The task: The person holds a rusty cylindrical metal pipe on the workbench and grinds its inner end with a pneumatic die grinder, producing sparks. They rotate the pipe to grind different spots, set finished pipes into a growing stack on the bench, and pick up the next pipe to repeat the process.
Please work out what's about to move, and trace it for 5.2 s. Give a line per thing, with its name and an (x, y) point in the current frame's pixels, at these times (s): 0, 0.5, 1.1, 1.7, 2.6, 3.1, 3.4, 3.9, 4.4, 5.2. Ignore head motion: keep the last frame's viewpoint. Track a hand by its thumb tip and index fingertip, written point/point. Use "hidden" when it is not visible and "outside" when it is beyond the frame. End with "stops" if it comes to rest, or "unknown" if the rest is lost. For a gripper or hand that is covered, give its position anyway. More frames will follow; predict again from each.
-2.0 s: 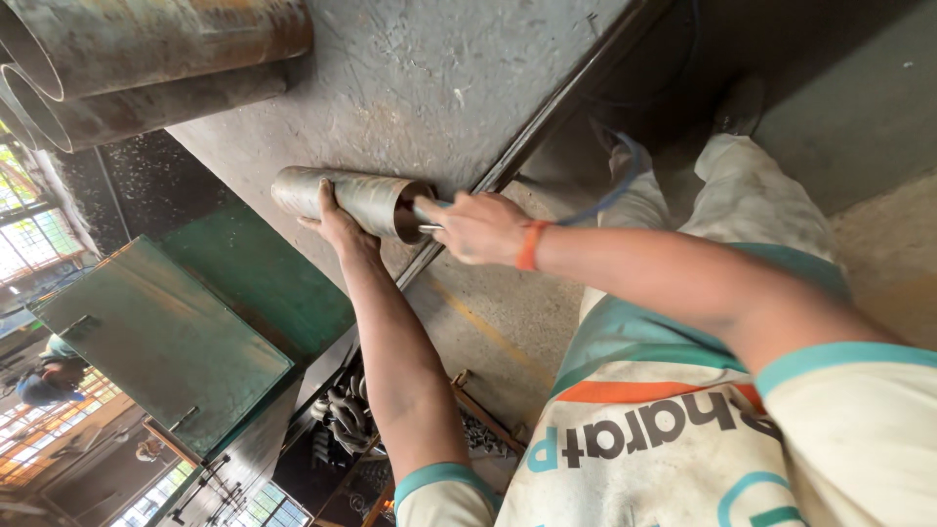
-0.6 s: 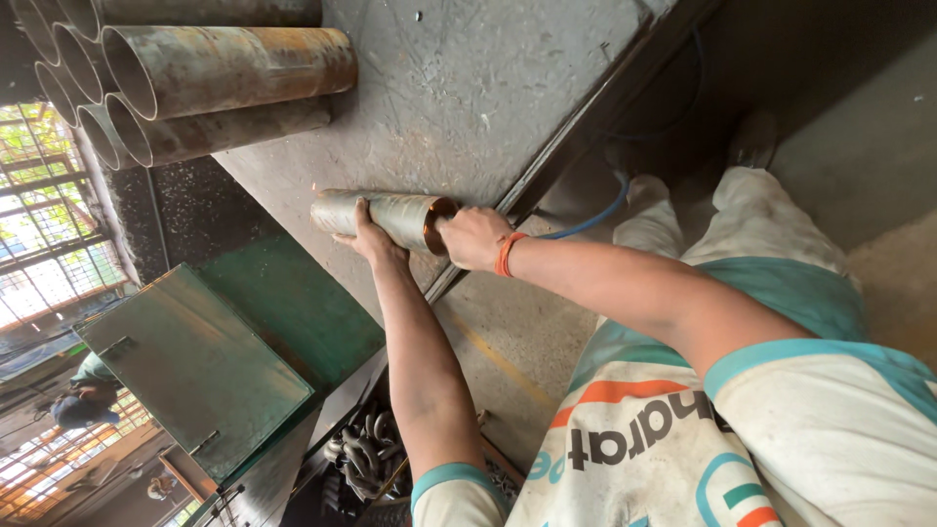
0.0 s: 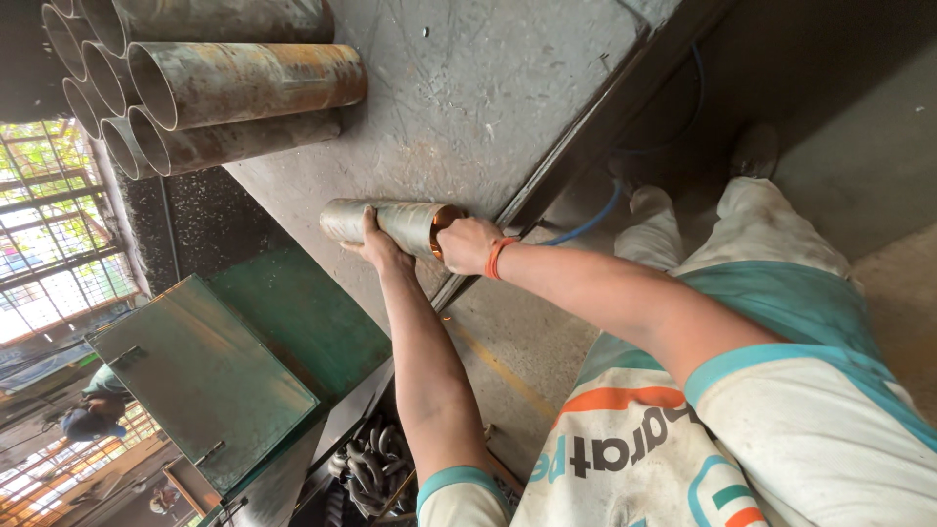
grey rusty metal pipe: (392, 227) (393, 226) (392, 226) (392, 226) (394, 226) (395, 225) (397, 224) (399, 225) (402, 220) (423, 209)
pneumatic die grinder with pink stone: hidden hidden hidden hidden hidden hidden hidden (457, 231) (461, 224) (565, 45)
left hand: (369, 210)/(344, 245) (371, 210)/(344, 244) (370, 209)/(344, 243) (370, 209)/(343, 241) (372, 207)/(341, 237) (373, 208)/(347, 241) (372, 209)/(345, 238) (375, 207)/(347, 240) (377, 202)/(347, 234) (388, 192)/(378, 221)
right hand: (454, 252)/(459, 253) (457, 251)/(459, 253) (463, 245)/(463, 244) (462, 241)/(463, 242) (462, 239)/(464, 237) (452, 244)/(461, 246) (453, 244)/(463, 246) (459, 238)/(465, 239) (464, 233)/(471, 228) (554, 73)/(573, 38)

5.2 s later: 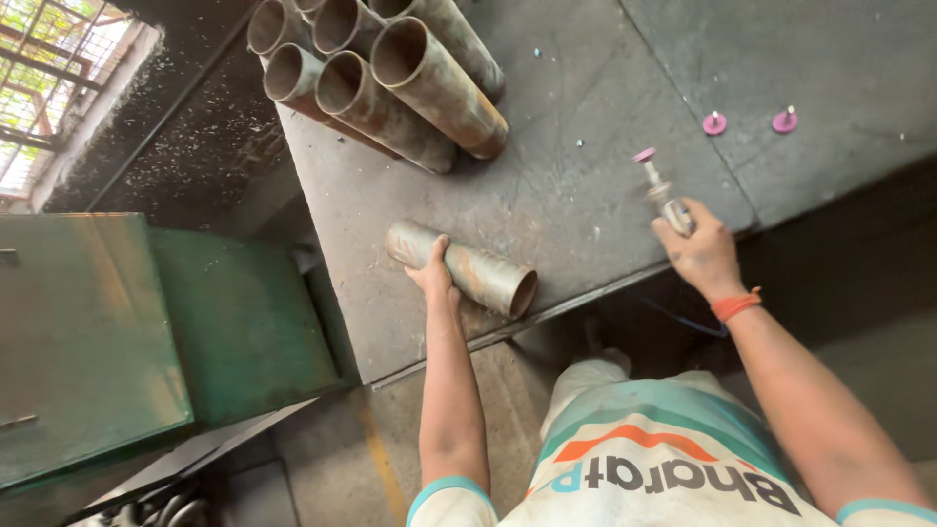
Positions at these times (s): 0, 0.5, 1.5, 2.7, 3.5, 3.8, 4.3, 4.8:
grey rusty metal pipe: (461, 269) (339, 175) (348, 157) stops
rusty pipe with whitish end: hidden hidden outside (510, 220) (500, 262) (485, 235) (460, 280) (469, 246)
pneumatic die grinder with pink stone: (671, 206) (717, 161) (679, 165) (709, 156) (704, 152) (696, 150) (687, 155) (652, 209)
left hand: (446, 238)/(408, 259) (360, 165)/(279, 186) outside (476, 291)/(472, 288) (560, 277)/(511, 221) (526, 253)/(509, 183) (472, 308)/(506, 269) (467, 229)/(449, 228)
right hand: (657, 220)/(674, 206) (698, 173)/(727, 155) (669, 187)/(696, 149) (696, 175)/(718, 145) (691, 170)/(713, 138) (685, 170)/(709, 137) (676, 178)/(700, 143) (658, 225)/(659, 213)

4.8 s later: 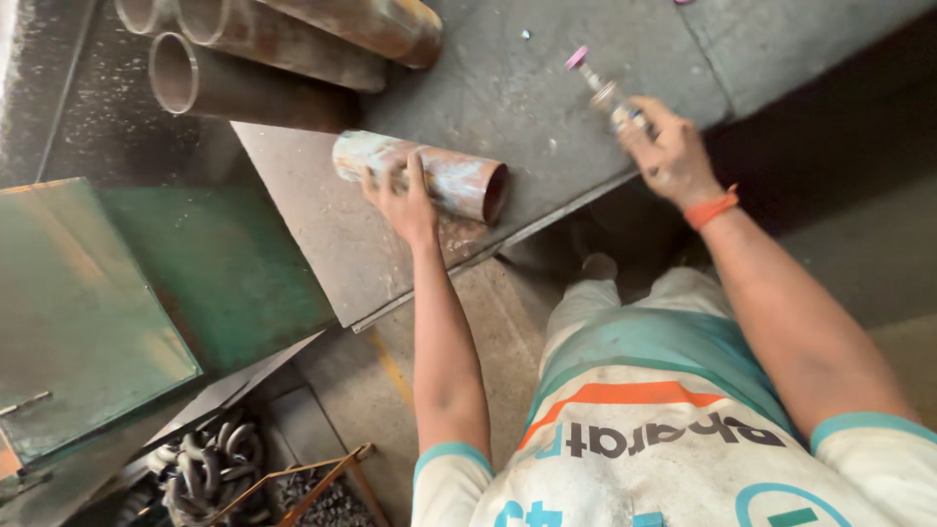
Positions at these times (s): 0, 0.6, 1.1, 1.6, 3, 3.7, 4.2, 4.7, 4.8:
rusty pipe with whitish end: (420, 176) (397, 197) (386, 217) stops
pneumatic die grinder with pink stone: (616, 107) (566, 244) (513, 261) (447, 242) hidden hidden hidden hidden hidden
left hand: (417, 156)/(399, 157) (388, 175)/(333, 193) (370, 191)/(327, 210) (364, 197)/(327, 217) (366, 198)/(329, 224) (366, 197)/(329, 221) (367, 198)/(330, 216) (367, 200)/(340, 208) (367, 202)/(339, 210)
right hand: (623, 126)/(626, 110) (579, 266)/(573, 233) (519, 280)/(501, 241) (459, 259)/(455, 253) (454, 253)/(453, 253) stops

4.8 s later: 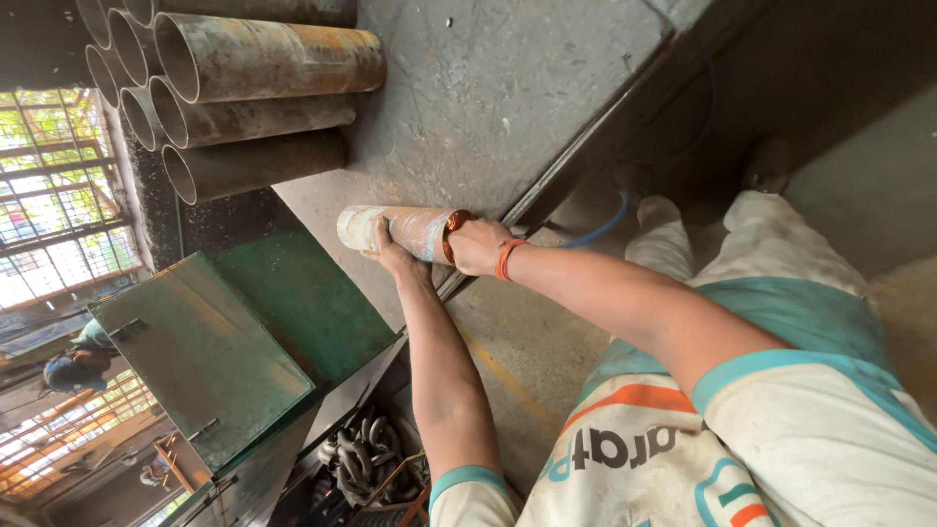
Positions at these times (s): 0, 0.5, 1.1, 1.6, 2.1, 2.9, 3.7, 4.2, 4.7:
left hand: (379, 220)/(364, 232) (377, 220)/(360, 244) (379, 222)/(365, 233) (371, 212)/(369, 213) (376, 217)/(360, 234) (377, 217)/(359, 236) (381, 218)/(362, 248) stops

